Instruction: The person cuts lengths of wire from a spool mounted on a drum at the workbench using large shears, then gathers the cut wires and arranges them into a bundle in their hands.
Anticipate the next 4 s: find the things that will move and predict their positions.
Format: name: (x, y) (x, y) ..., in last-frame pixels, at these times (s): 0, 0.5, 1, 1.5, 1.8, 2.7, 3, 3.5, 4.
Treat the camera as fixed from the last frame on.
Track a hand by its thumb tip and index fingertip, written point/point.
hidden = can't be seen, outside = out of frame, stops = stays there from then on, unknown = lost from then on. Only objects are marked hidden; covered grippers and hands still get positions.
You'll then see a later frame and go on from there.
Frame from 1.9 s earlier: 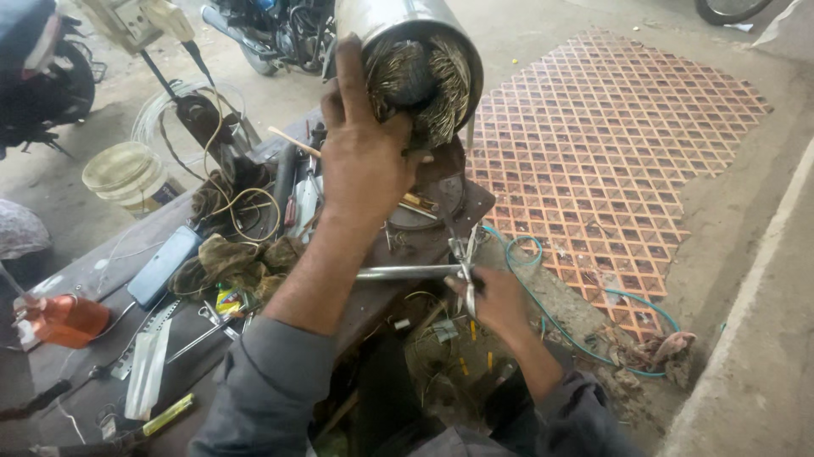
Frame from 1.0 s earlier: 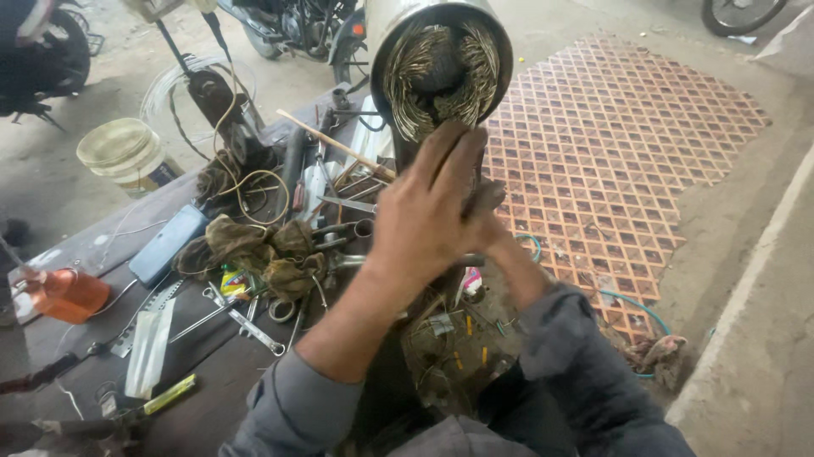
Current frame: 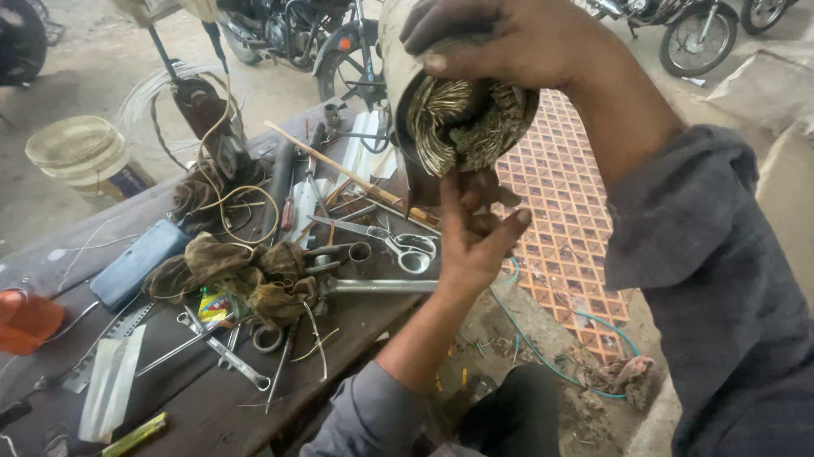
cylindrical metal motor stator with wire windings: (455, 91) (465, 91) (468, 95) (465, 93) (470, 94) (475, 93) (474, 94) (482, 82) (477, 87)
left hand: (520, 216)/(475, 170) (539, 206)/(471, 138) (513, 229)/(472, 168) (460, 173)/(389, 111) (456, 163)/(390, 101) (459, 155)/(402, 93) (434, 154)/(398, 93) (475, 114)/(460, 83) (464, 126)/(446, 119)
right hand: (433, 69)/(417, 47) (453, 63)/(444, 41) (450, 66)/(449, 38) (434, 66)/(438, 35) (433, 70)/(440, 37) (436, 73)/(444, 35) (439, 74)/(444, 37) (450, 27)/(445, 27) (454, 33)/(449, 32)

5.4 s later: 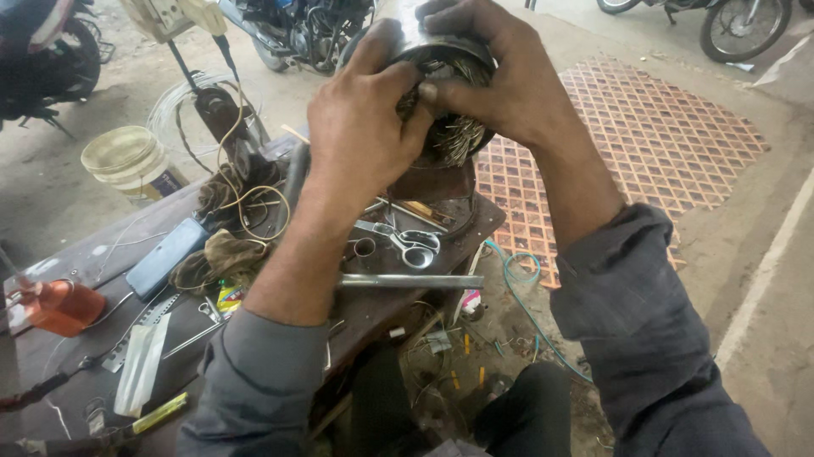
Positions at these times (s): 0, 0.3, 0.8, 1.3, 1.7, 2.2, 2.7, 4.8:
cylindrical metal motor stator with wire windings: (430, 70) (432, 80) (416, 88) (367, 56) (366, 56) (382, 52) (409, 59) (413, 31)
rusty metal swivel cradle: (439, 180) (439, 180) (402, 178) (411, 125) (415, 125) (417, 125) (374, 164) (381, 121)
left hand: (424, 103)/(414, 78) (420, 100)/(414, 76) (374, 103)/(370, 82) (277, 62)/(289, 32) (255, 30)/(252, 12) (332, 78)/(294, 31) (511, 173)/(475, 84) (437, 175)/(428, 151)
right hand: (435, 95)/(438, 33) (449, 112)/(449, 46) (446, 138)/(452, 82) (497, 97)/(520, 57) (486, 126)/(510, 59) (491, 56)/(508, 39) (468, 94)/(477, 41) (412, 57)/(437, 9)

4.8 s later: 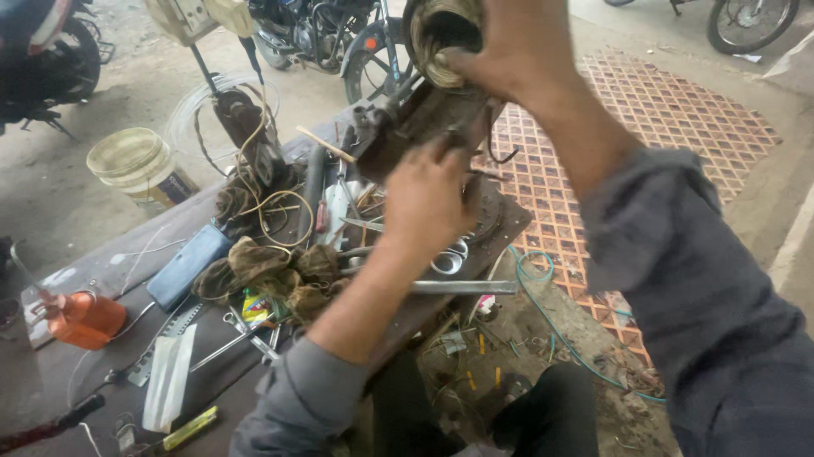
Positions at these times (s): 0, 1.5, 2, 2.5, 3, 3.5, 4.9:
large metal shears: (435, 253) (435, 253) (431, 249) (481, 250) (688, 189) (701, 120) (681, 81)
cylindrical metal motor stator with wire windings: (452, 32) (485, 149) (496, 110) (515, 100) (497, 100) (495, 100) (483, 102)
rusty metal swivel cradle: (420, 127) (486, 202) (485, 186) stops
left hand: (477, 181)/(468, 156) (432, 215)/(397, 174) (434, 213)/(398, 159) (486, 104)/(518, 28) (500, 94)/(542, 27) (507, 105)/(545, 36) (509, 90)/(537, 47)
right hand: (448, 59)/(476, 9) (545, 151)/(542, 132) (446, 264)/(440, 248) (526, 278)/(517, 267) (722, 254)/(757, 175) (773, 196)/(771, 98) (732, 180)/(732, 104)

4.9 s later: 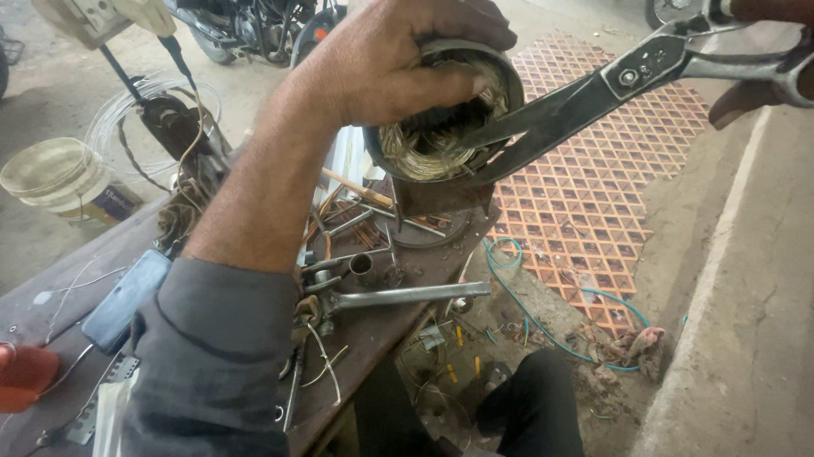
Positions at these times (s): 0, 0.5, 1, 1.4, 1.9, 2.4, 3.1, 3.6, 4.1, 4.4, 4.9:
large metal shears: (642, 70) (637, 71) (612, 150) (579, 191) (563, 211) (541, 224) (495, 231) (541, 236) (494, 250) (510, 247) (478, 230)
left hand: (470, 88)/(497, 38) (479, 62)/(494, 40) (485, 62)/(485, 31) (478, 65)/(478, 35) (469, 55)/(475, 30) (475, 58)/(476, 25) (470, 59)/(473, 22) (468, 56)/(469, 23) stops
right hand: (695, 168)/(692, 91) (686, 156)/(682, 80) (665, 212)/(681, 133) (591, 253)/(626, 218) (583, 279)/(632, 252) (554, 287)/(573, 253) (517, 275)/(519, 276) (544, 294)/(587, 282) (495, 304)/(504, 292) (505, 319)/(548, 302) (474, 277)/(489, 266)

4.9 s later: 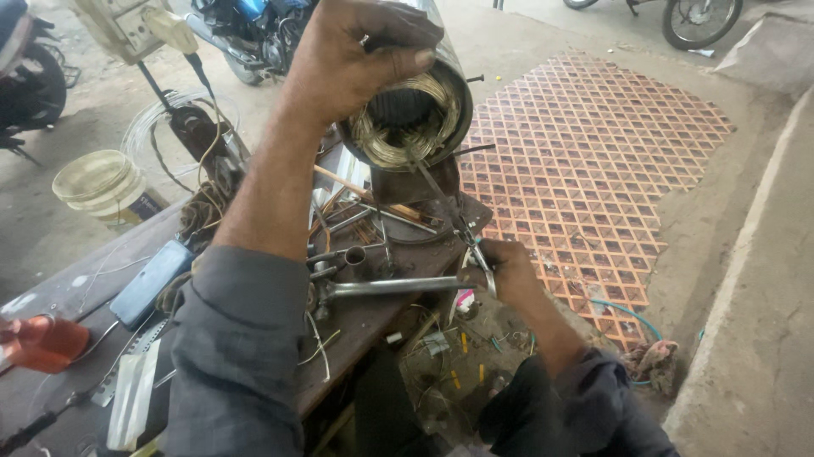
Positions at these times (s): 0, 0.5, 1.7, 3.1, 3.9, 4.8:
large metal shears: (463, 228) (480, 243) (521, 316) (492, 291) (562, 197) (554, 174)
cylindrical metal motor stator with wire windings: (403, 95) (404, 96) (390, 84) (402, 91) (402, 83) (393, 75)
left hand: (430, 63)/(428, 34) (427, 62)/(424, 41) (418, 176)/(314, 86) (416, 104)/(440, 37) (375, 113)/(357, 46) (332, 125)/(361, 41)
right hand: (458, 273)/(474, 263) (474, 308)/(513, 295) (511, 357)/(515, 346) (499, 343)/(514, 324) (599, 252)/(647, 231) (591, 265)/(657, 203)

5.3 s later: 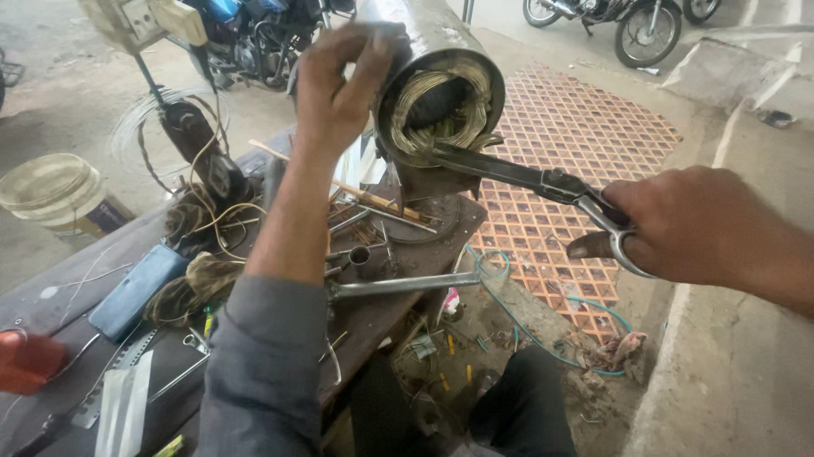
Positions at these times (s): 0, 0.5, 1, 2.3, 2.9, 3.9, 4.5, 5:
large metal shears: (553, 185) (531, 205) (508, 223) (438, 270) (476, 331) (503, 340) (504, 341) (513, 337)
left hand: (381, 48)/(395, 37) (428, 25)/(425, 23) (425, 23)/(422, 42) (433, 21)/(417, 38) (394, 120)/(359, 88) (399, 166)/(392, 156) (445, 282)/(439, 267) (411, 182)/(392, 193)
right hand: (589, 244)/(648, 235) (551, 259)/(599, 277) (528, 266)/(542, 280) (449, 309)/(439, 315) (491, 384)/(486, 365) (516, 393)/(511, 365) (512, 395)/(506, 390) (514, 381)/(508, 379)

